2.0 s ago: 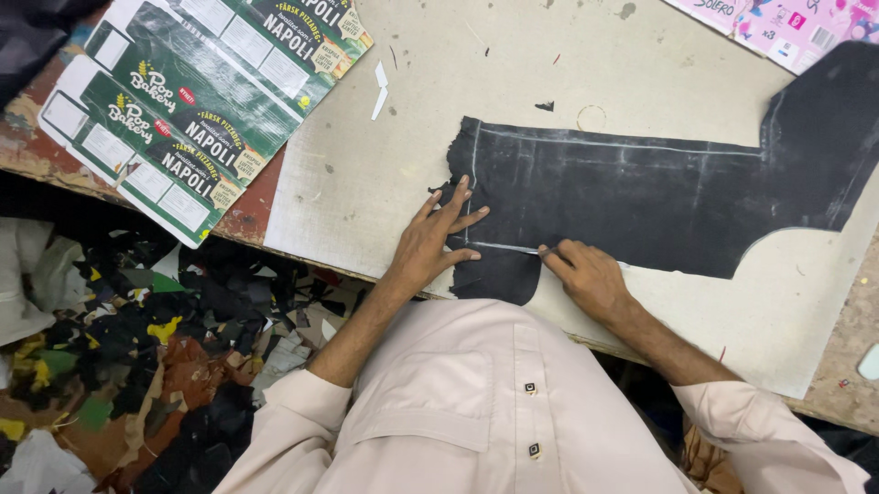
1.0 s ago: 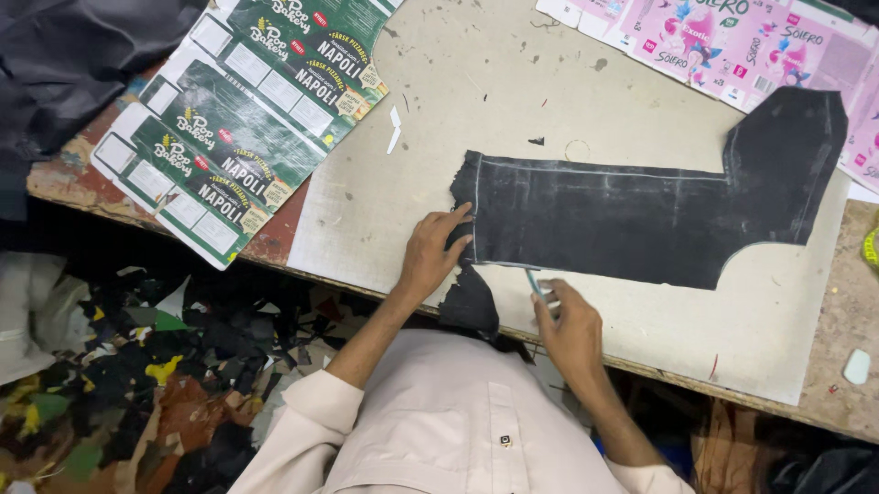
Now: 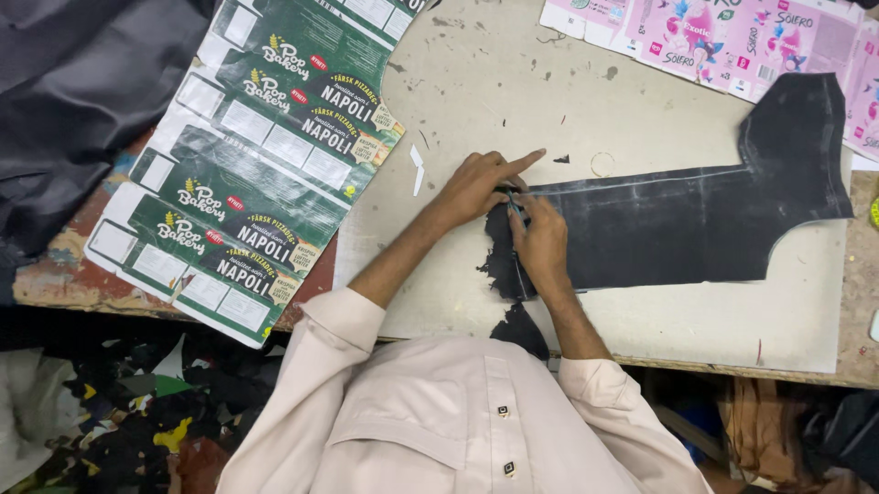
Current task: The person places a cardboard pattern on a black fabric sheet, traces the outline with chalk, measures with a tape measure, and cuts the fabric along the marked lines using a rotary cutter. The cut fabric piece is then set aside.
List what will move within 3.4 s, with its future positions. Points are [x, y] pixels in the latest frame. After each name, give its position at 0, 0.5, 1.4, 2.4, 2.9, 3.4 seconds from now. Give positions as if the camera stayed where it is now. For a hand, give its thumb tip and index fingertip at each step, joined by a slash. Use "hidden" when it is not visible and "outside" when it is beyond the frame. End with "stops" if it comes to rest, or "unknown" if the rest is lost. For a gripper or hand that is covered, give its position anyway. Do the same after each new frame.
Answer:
chalk-marked black fabric panel: [673, 222] [671, 226] [674, 226] [716, 174] outside outside
teal cutter knife: [516, 210] [523, 228] [545, 330] [875, 201] outside outside
ragged black fabric offcut strip: [519, 329] [519, 329] [519, 329] [576, 296] outside outside
left hand: [508, 198]/[540, 152] [512, 192]/[543, 155] [501, 195]/[546, 175] [591, 283]/[627, 280] outside outside
right hand: [511, 211]/[516, 196] [517, 238]/[521, 223] [552, 345]/[549, 321] [813, 188]/[847, 190] outside outside

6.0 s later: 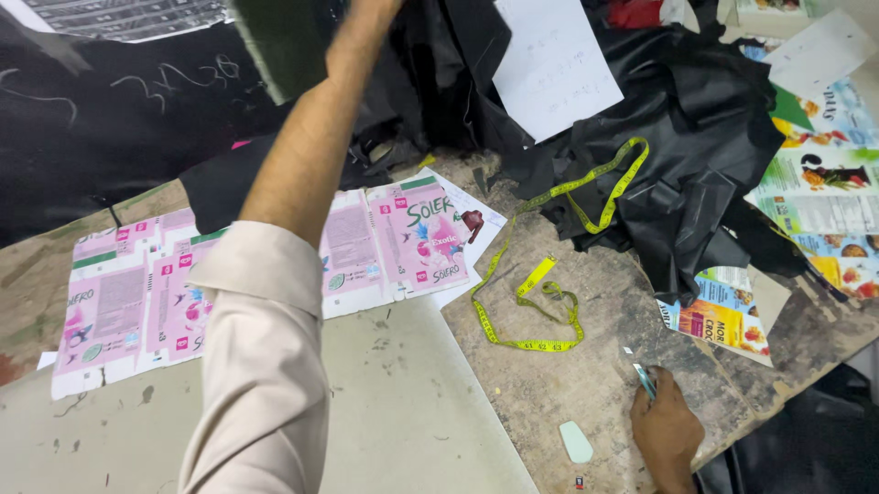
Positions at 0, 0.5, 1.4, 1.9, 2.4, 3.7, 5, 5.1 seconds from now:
teal cutter knife: [644, 380] [641, 376] [640, 398] stops
large irregular black leather sheet: hidden [465, 246] [255, 455] [218, 485] [225, 468] outside outside outside
right hand: [645, 384]/[656, 369] [631, 384]/[652, 364] [425, 436]/[430, 409] [374, 440]/[386, 425] [359, 437]/[372, 426] [431, 491]/[414, 452] outside outside

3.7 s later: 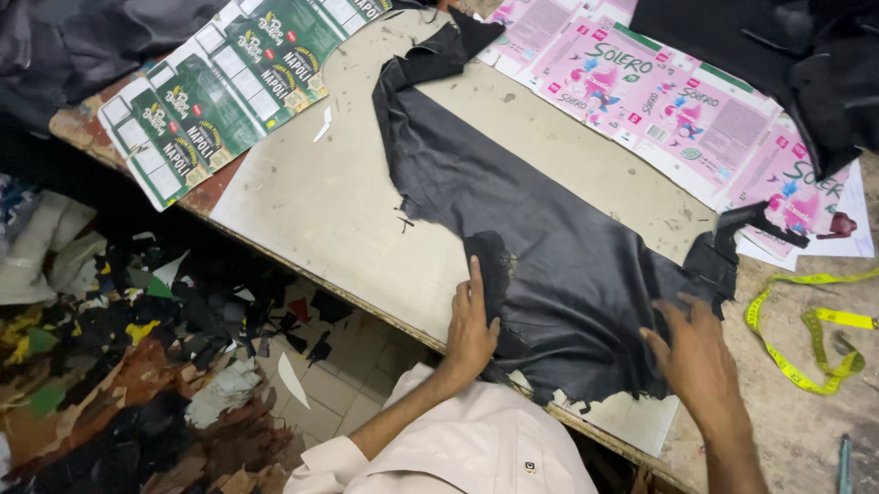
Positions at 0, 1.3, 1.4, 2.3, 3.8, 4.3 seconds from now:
large irregular black leather sheet: [556, 268] [356, 238] [353, 228] [508, 62] [468, 205] [473, 221]
left hand: [494, 321]/[468, 257] [333, 287]/[355, 289] [329, 294]/[342, 290] outside [291, 142]/[323, 118] [306, 182]/[280, 136]
right hand: [642, 332]/[657, 302] [359, 80]/[361, 87] [379, 47]/[377, 52] unknown

